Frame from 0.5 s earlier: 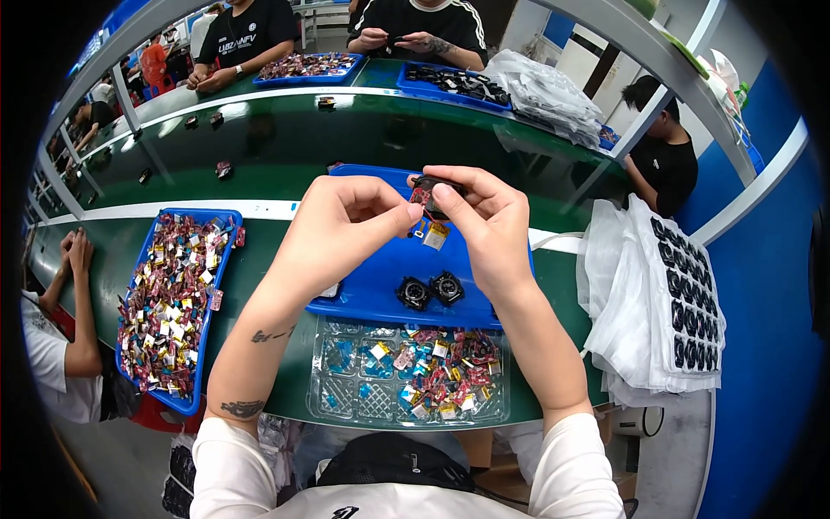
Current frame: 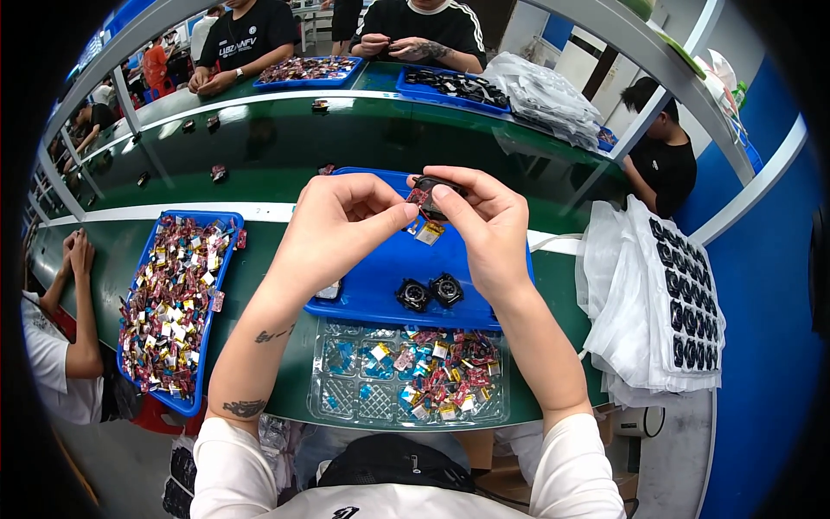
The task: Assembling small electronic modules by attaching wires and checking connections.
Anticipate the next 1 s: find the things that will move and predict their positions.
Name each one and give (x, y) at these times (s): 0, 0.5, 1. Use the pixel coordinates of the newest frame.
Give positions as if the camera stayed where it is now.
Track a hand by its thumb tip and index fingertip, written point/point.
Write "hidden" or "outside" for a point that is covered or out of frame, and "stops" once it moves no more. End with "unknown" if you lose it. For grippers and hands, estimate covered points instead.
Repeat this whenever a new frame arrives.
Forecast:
left hand: (407, 210)/(400, 214) (413, 204)/(402, 202) (406, 206)/(377, 216)

